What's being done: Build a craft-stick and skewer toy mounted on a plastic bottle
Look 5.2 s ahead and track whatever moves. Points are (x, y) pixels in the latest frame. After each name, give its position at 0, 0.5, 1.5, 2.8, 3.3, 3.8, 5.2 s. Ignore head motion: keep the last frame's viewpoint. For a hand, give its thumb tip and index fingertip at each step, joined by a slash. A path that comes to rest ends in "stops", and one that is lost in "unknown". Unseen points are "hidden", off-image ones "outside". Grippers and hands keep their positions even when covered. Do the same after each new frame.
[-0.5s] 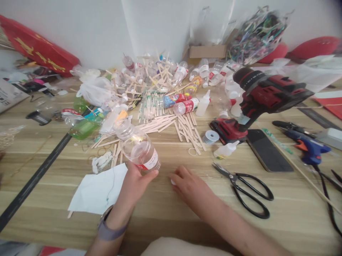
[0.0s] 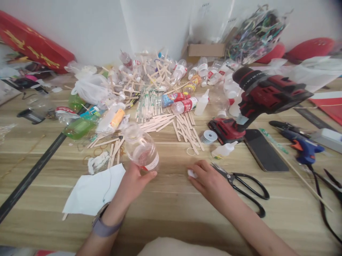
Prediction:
clear plastic bottle with red-and-white label: (140, 146) (139, 139) (164, 140) (151, 131) (144, 132) (137, 133) (138, 131)
white bottle cap with a hole: (191, 174) (195, 173) (190, 172) (188, 167) (188, 167) (187, 168) (202, 167)
small glue bottle with yellow label: (224, 150) (224, 150) (224, 150) (235, 150) (241, 150) stops
left hand: (155, 171)/(149, 155) (151, 163)/(137, 145) (173, 156)/(159, 142) (162, 161)/(145, 153) unknown
right hand: (192, 174)/(187, 171) (194, 175)/(193, 170) (191, 175)/(186, 171) (227, 153)/(235, 157) (247, 158)/(251, 154) (190, 175)/(183, 167) (197, 167)/(195, 162)

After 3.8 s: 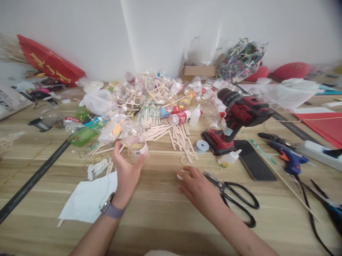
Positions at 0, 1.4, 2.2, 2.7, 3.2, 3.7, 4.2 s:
black scissors: (228, 191) (228, 191) (228, 191) (229, 194) (233, 202) (242, 213) (249, 218)
white bottle cap with a hole: (181, 176) (195, 176) stops
wooden craft stick: hidden hidden (122, 169) (169, 191) (173, 187) (174, 191) (175, 196)
left hand: (144, 155)/(121, 143) (125, 150)/(121, 145) (125, 169)/(117, 182) (167, 189)/(166, 206) (171, 191)/(175, 200) (168, 203)/(170, 194) (169, 215)/(173, 203)
right hand: (184, 182)/(178, 175) (191, 175)/(190, 171) (211, 174)/(210, 172) (236, 204)/(230, 188) (248, 213)/(224, 188) (234, 205)/(220, 185) (241, 210)/(227, 213)

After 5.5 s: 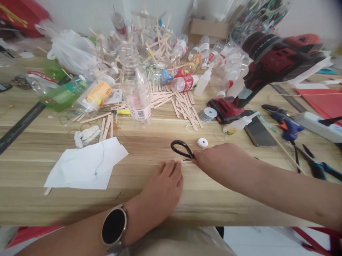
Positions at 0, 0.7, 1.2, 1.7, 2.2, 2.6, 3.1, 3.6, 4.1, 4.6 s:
black scissors: hidden (190, 157) (189, 158) (188, 159) (202, 171) (207, 173) (204, 178) (193, 173) (202, 181) (204, 184)
wooden craft stick: (182, 161) (182, 161) (182, 161) (182, 164) (188, 169) (185, 165) (184, 176) (179, 161) (180, 159) (183, 162)
left hand: (178, 182)/(181, 171) (179, 182)/(181, 170) (179, 182)/(181, 169) (188, 200)/(186, 185) (198, 213)/(190, 212) (181, 166)/(184, 162) (177, 162)/(177, 164) (178, 164)/(180, 169) (173, 175)/(178, 163) (174, 178)/(180, 163)

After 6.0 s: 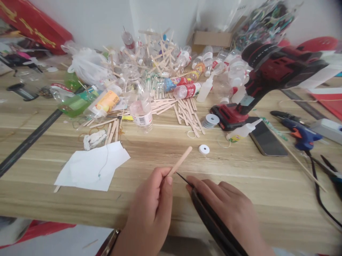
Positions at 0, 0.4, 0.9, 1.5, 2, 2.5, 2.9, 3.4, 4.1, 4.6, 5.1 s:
black scissors: (200, 201) (197, 199) (206, 192) (205, 190) (200, 197) (206, 179) (200, 177) (196, 180) (204, 176) (201, 180) (209, 180)
wooden craft stick: (175, 169) (177, 172) (180, 172) (182, 173) (180, 171) (181, 167) (183, 170) (186, 173) (186, 171) (190, 170) (183, 169)
left hand: (171, 177)/(177, 179) (171, 179)/(177, 184) (173, 183)/(180, 175) (176, 182)/(181, 173) (175, 181)/(180, 180) (176, 174)/(178, 187) (180, 177)/(179, 198) (182, 178)/(181, 198) (181, 176)/(182, 196) (182, 177)/(184, 196) (177, 174)/(181, 185)
right hand: (197, 188)/(186, 179) (203, 186)/(189, 179) (192, 186)/(184, 193) (191, 185)/(186, 197) (203, 185)/(192, 181) (196, 175)/(191, 190) (190, 173)/(197, 197) (191, 174)/(197, 186) (197, 174)/(201, 192) (193, 175)/(197, 188) (199, 177)/(203, 194)

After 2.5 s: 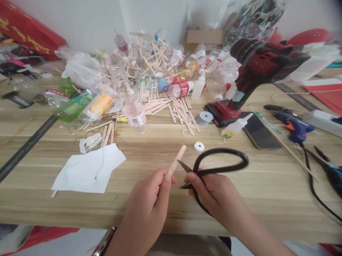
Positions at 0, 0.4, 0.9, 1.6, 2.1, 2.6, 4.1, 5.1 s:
black scissors: (199, 176) (194, 174) (189, 177) (196, 173) (194, 177) (202, 176) (207, 180) (210, 177)
wooden craft stick: (174, 166) (176, 168) (179, 171) (179, 169) (183, 168) (177, 167) (183, 166) (187, 167)
left hand: (169, 172)/(173, 185) (173, 175)/(172, 195) (174, 176)/(175, 196) (174, 174)/(176, 193) (175, 175)/(177, 193) (170, 173)/(175, 183) (174, 168)/(179, 186) (183, 170)/(183, 191)
right hand: (188, 172)/(185, 188) (183, 171)/(192, 194) (183, 172)/(191, 183) (188, 171)/(194, 189) (185, 173)/(191, 185) (191, 174)/(197, 191) (192, 176)/(198, 194) (194, 176)/(208, 198)

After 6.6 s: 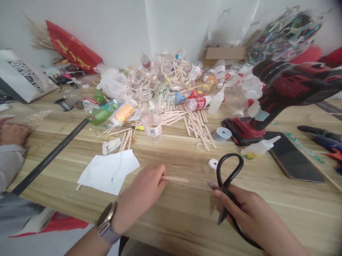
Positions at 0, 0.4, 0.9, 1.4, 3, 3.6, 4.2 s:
black scissors: (225, 193) (226, 193) (226, 192) (224, 192) (223, 192) (236, 194) (237, 194)
wooden craft stick: (170, 178) (179, 177) stops
wooden craft stick: hidden hidden hidden hidden (124, 129) (132, 144) (203, 208)
left hand: (162, 176)/(161, 181) (137, 148)/(137, 153) (126, 136)/(123, 132) (121, 133)/(119, 129) (126, 125)/(124, 123) (135, 146)/(129, 148) (204, 212)/(196, 222)
right hand: (212, 190)/(221, 206) (214, 188)/(225, 206) (214, 189)/(225, 207) (214, 191)/(217, 202) (213, 190)/(218, 202) (223, 188)/(232, 211) (217, 190)/(219, 194)

